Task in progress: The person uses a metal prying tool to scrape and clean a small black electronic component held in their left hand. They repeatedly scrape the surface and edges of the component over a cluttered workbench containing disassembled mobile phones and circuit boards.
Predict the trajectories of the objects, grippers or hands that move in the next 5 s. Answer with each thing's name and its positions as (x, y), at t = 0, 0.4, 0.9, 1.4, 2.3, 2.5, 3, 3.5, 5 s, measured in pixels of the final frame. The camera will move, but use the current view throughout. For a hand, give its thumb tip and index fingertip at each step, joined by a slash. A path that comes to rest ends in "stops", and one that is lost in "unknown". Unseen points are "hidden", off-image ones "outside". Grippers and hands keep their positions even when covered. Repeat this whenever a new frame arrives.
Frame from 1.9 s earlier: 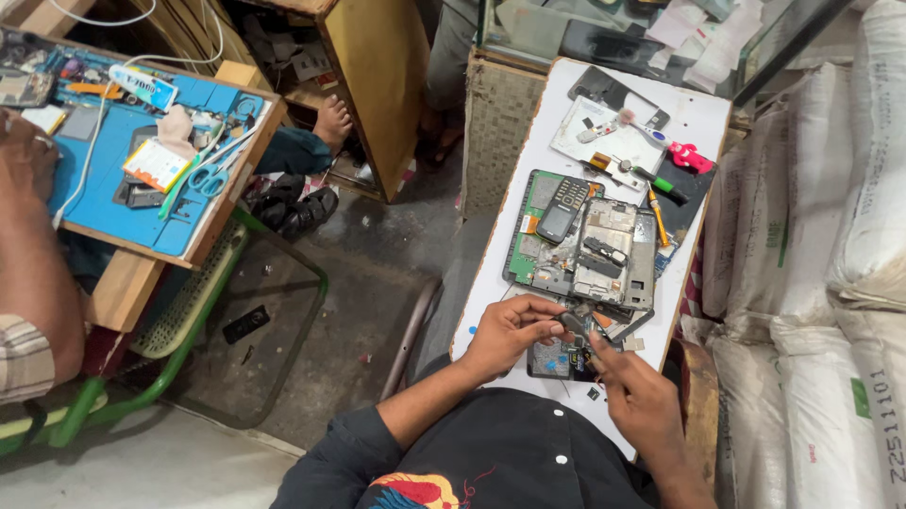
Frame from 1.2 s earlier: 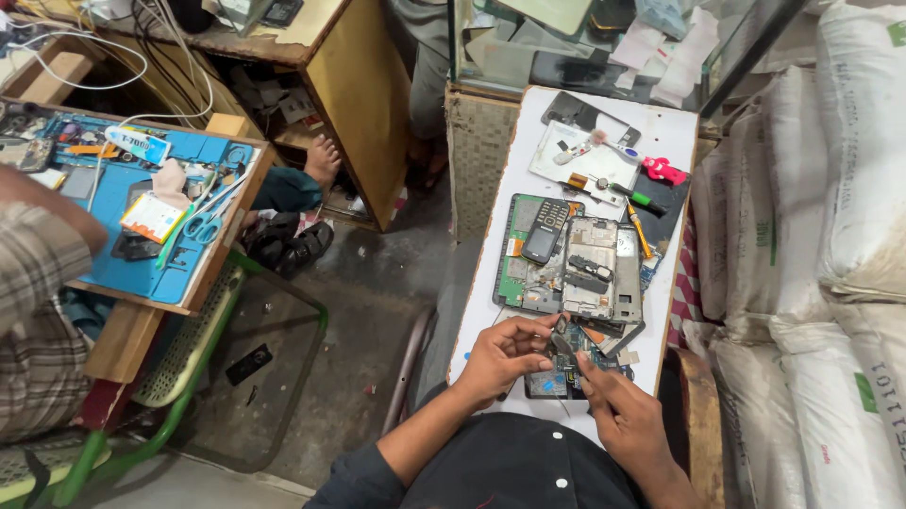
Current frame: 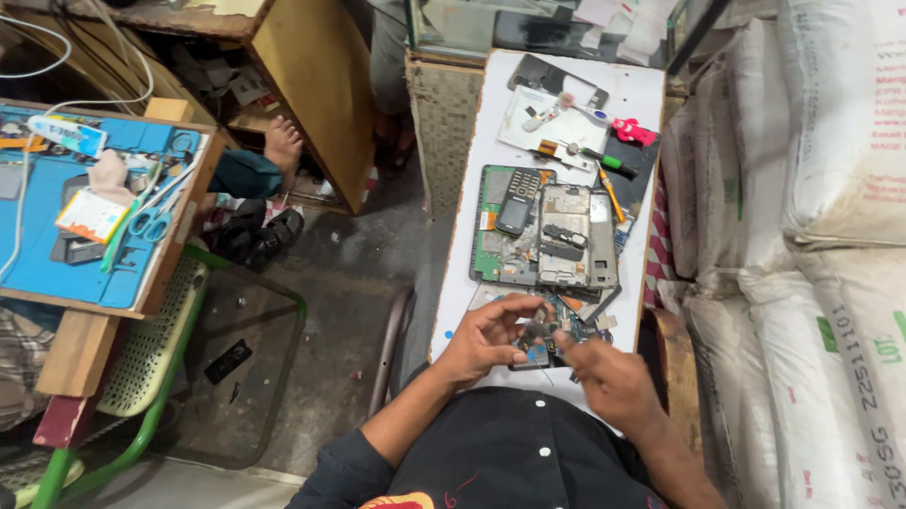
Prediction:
gray brush-like scraping tool: (553, 332) (568, 315) (576, 322) (577, 330) (575, 307) (571, 306) (573, 310) (569, 322) (539, 319)
small black phone speaker module: (535, 327) (539, 316) (544, 331) (547, 341) (545, 300) (547, 297) (544, 304) (541, 313) (520, 309)
left hand: (525, 359)/(541, 302) (531, 348)/(548, 292) (535, 360)/(554, 304) (535, 372)/(554, 315) (533, 331)/(555, 276) (531, 327)/(553, 276) (536, 331)/(549, 285) (526, 332)/(547, 294) (509, 316)/(519, 292)
right hand: (578, 356)/(560, 328) (587, 349)/(569, 316) (594, 356)/(576, 324) (593, 365)/(579, 333) (594, 326)/(583, 308) (591, 332)/(577, 306) (580, 339)/(576, 307) (578, 345)/(578, 315) (563, 348)/(549, 322)

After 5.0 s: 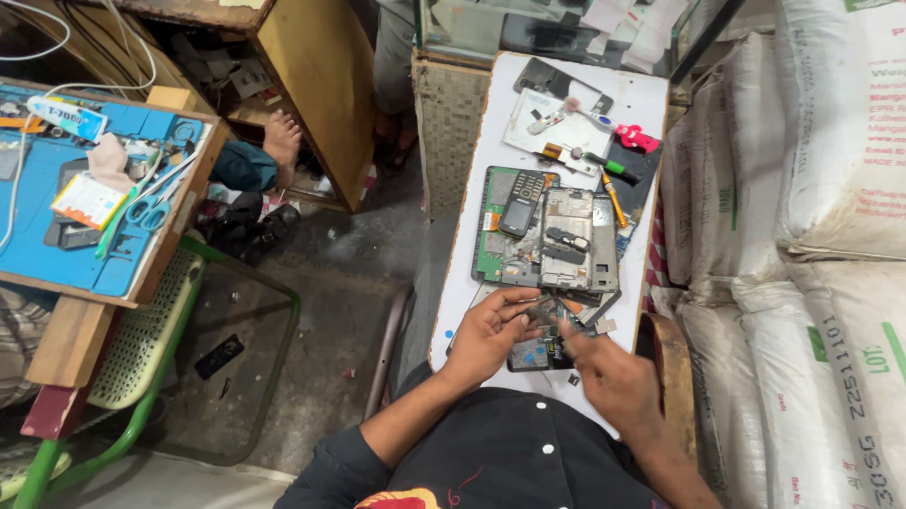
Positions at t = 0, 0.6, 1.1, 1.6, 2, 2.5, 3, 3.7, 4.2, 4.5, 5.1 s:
gray brush-like scraping tool: (556, 320) (538, 317) (543, 323) (554, 309) (578, 301) (560, 316) (572, 309) (570, 307) (563, 305) (547, 311) (560, 306)
right hand: (579, 348)/(567, 323) (563, 345)/(551, 313) (570, 347)/(561, 315) (576, 333)/(571, 303) (589, 331)/(591, 300) (578, 341)/(574, 310) (576, 344)/(574, 313) (574, 339)/(570, 308) (571, 336)/(567, 305) (566, 332)/(562, 302) (571, 338)/(565, 304)

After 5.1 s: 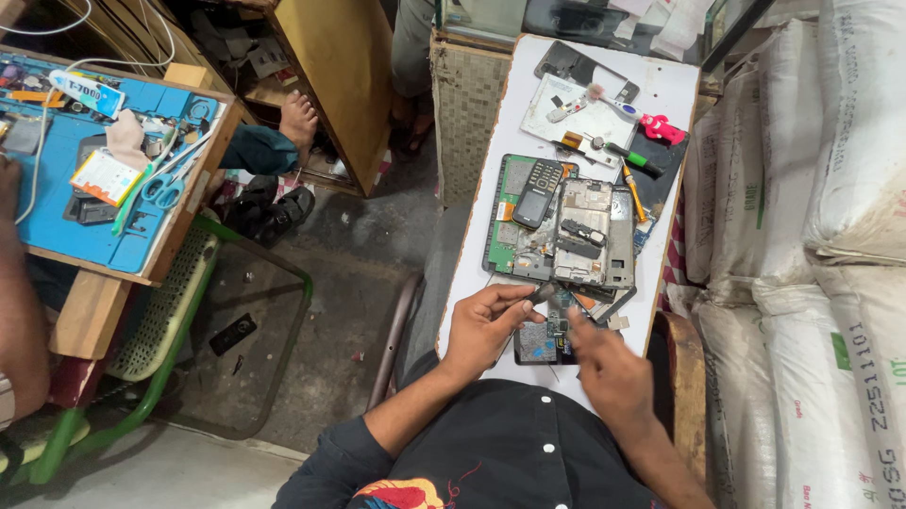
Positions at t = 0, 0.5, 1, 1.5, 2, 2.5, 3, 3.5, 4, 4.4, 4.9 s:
gray brush-like scraping tool: (565, 308) (561, 314) (565, 302) (573, 311) (567, 310) (557, 317) (568, 312) (584, 295) (607, 249) (593, 264) (716, 251)
small black phone speaker module: (542, 294) (538, 294) (535, 292) (542, 298) (543, 295) (542, 298) (541, 297) (552, 281) (567, 238) (573, 247) hidden
left hand: (527, 306)/(532, 290) (523, 304)/(529, 289) (519, 305)/(526, 290) (528, 311)/(534, 296) (527, 308)/(533, 293) (528, 309)/(534, 294) (526, 310)/(532, 294) (532, 293)/(546, 269) (545, 241)/(556, 206) (545, 253)/(556, 219) (547, 306)/(564, 284)
right hand: (574, 342)/(569, 307) (575, 341)/(572, 309) (569, 338)/(565, 306) (577, 347)/(576, 316) (575, 345)/(574, 312) (574, 339)/(574, 307) (581, 348)/(574, 316) (592, 324)/(586, 307) (614, 282)/(614, 244) (632, 286)/(626, 264) (705, 272)/(720, 258)

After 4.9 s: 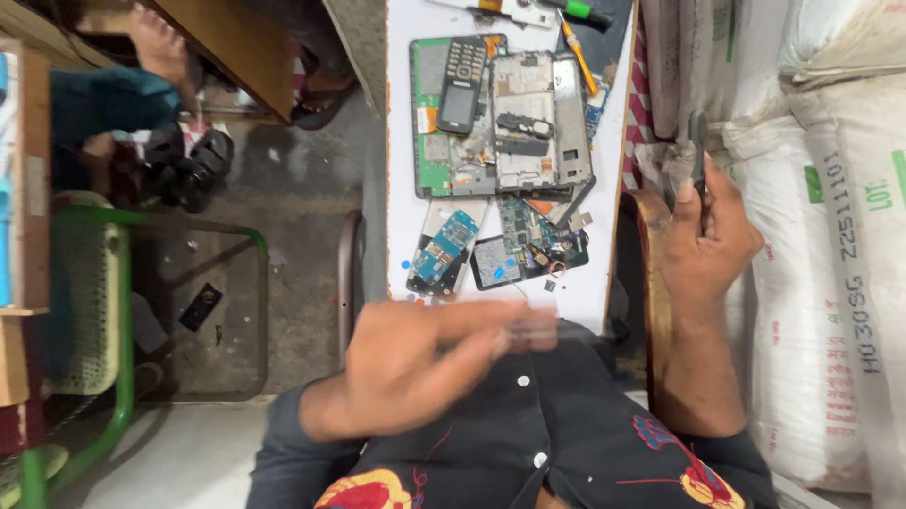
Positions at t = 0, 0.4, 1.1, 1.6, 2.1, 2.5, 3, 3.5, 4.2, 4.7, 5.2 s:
gray brush-like scraping tool: (698, 156) (677, 146) (671, 152) (666, 158) (672, 157) (640, 192) (592, 196) (627, 177) (622, 130) (641, 91) (611, 187)
small black phone module with silver patches: (524, 124) (524, 124) (524, 124) (535, 129) (531, 113) (535, 174) (551, 198) (564, 196) (577, 141) (538, 125) (538, 125)
small black phone speaker module: hidden hidden hidden hidden (550, 111) (539, 173) (556, 194) (558, 196) (518, 249) (498, 245) (535, 232)
left hand: (501, 327)/(517, 292) (527, 236)/(528, 216) (517, 62)/(522, 39) (531, 130)/(545, 105) (537, 132)/(540, 100) (531, 186)/(538, 161) (553, 216)/(549, 188) (550, 203)/(558, 181) (514, 253)/(521, 242) (512, 253)/(513, 234) (528, 244)/(525, 218)
right hand: (685, 185)/(702, 163) (664, 174)/(667, 161) (661, 180)/(666, 168) (658, 182)/(663, 171) (663, 180)/(666, 170) (611, 217)/(631, 181) (564, 226)/(570, 200) (593, 211)/(586, 208) (598, 161)/(599, 155) (609, 127)/(610, 119) (562, 235)/(564, 216)

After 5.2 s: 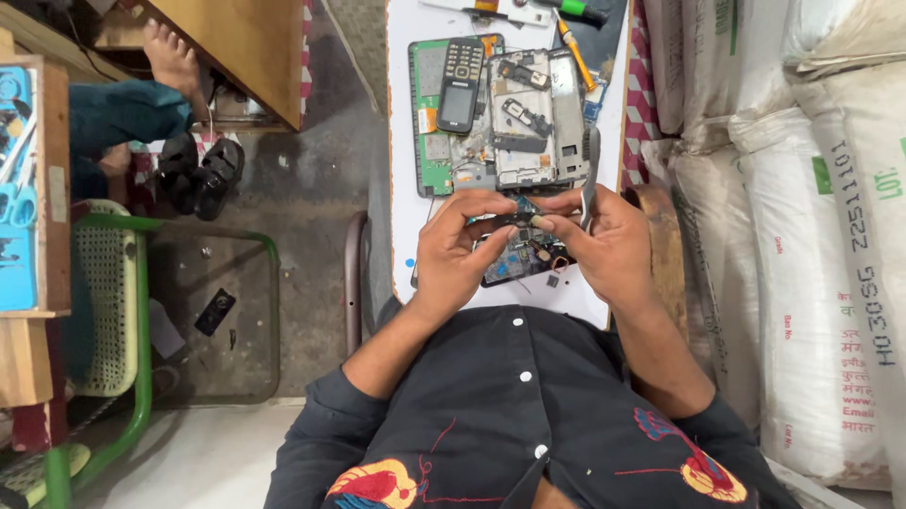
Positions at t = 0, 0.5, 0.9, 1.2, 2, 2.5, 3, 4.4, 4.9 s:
gray brush-like scraping tool: (590, 173) (581, 189) (534, 221) (544, 203) (520, 244) (528, 229) (542, 233) (530, 237) (521, 243)
small black phone speaker module: (518, 218) (513, 197) (514, 198) (498, 202) (491, 232) (513, 232) (521, 229) (512, 234) (495, 221)
left hand: (512, 230)/(507, 204) (504, 217)/(499, 191) (501, 216)/(495, 197) (490, 215)/(484, 198) (476, 214)/(497, 192) (495, 220)/(522, 196) (512, 245)/(525, 194) (502, 259)/(513, 202) (503, 256)/(505, 202)
right hand: (545, 220)/(547, 203) (583, 226)/(602, 166) (568, 247)/(559, 209) (565, 240)/(560, 204) (541, 274)/(535, 239) (541, 265)/(538, 227) (555, 266)/(549, 230) (546, 273)/(537, 241) (542, 269)/(538, 237)

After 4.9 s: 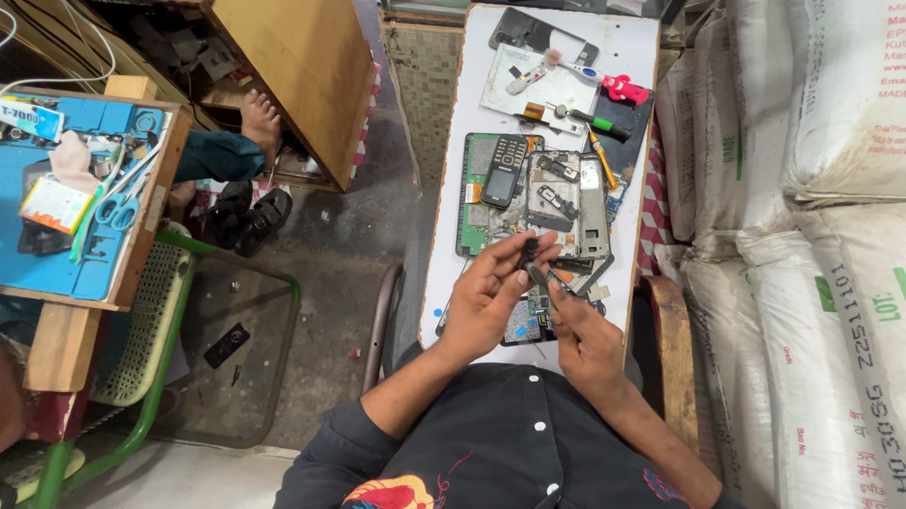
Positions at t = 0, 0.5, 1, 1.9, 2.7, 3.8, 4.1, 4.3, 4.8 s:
gray brush-like scraping tool: (545, 283) (589, 245) (596, 221) (552, 252) (542, 279) (522, 274) (526, 261) (506, 278) (521, 284)
small black phone speaker module: (528, 254) (565, 260) (566, 198) (529, 249) (520, 261) (512, 271) (508, 260) (498, 251) (509, 265)
left hand: (532, 284)/(538, 241) (552, 277)/(557, 236) (563, 233)/(562, 195) (519, 264)/(529, 226) (515, 282)/(523, 245) (502, 288)/(510, 255) (496, 278)/(505, 239) (496, 276)/(508, 234) (494, 288)/(506, 254)
right hand: (561, 309)/(561, 277) (585, 290)/(584, 257) (608, 230)/(592, 208) (553, 283)/(556, 252) (550, 309)/(551, 279) (534, 308)/(527, 273) (537, 300)/(528, 266) (536, 304)/(521, 271) (545, 301)/(538, 268)

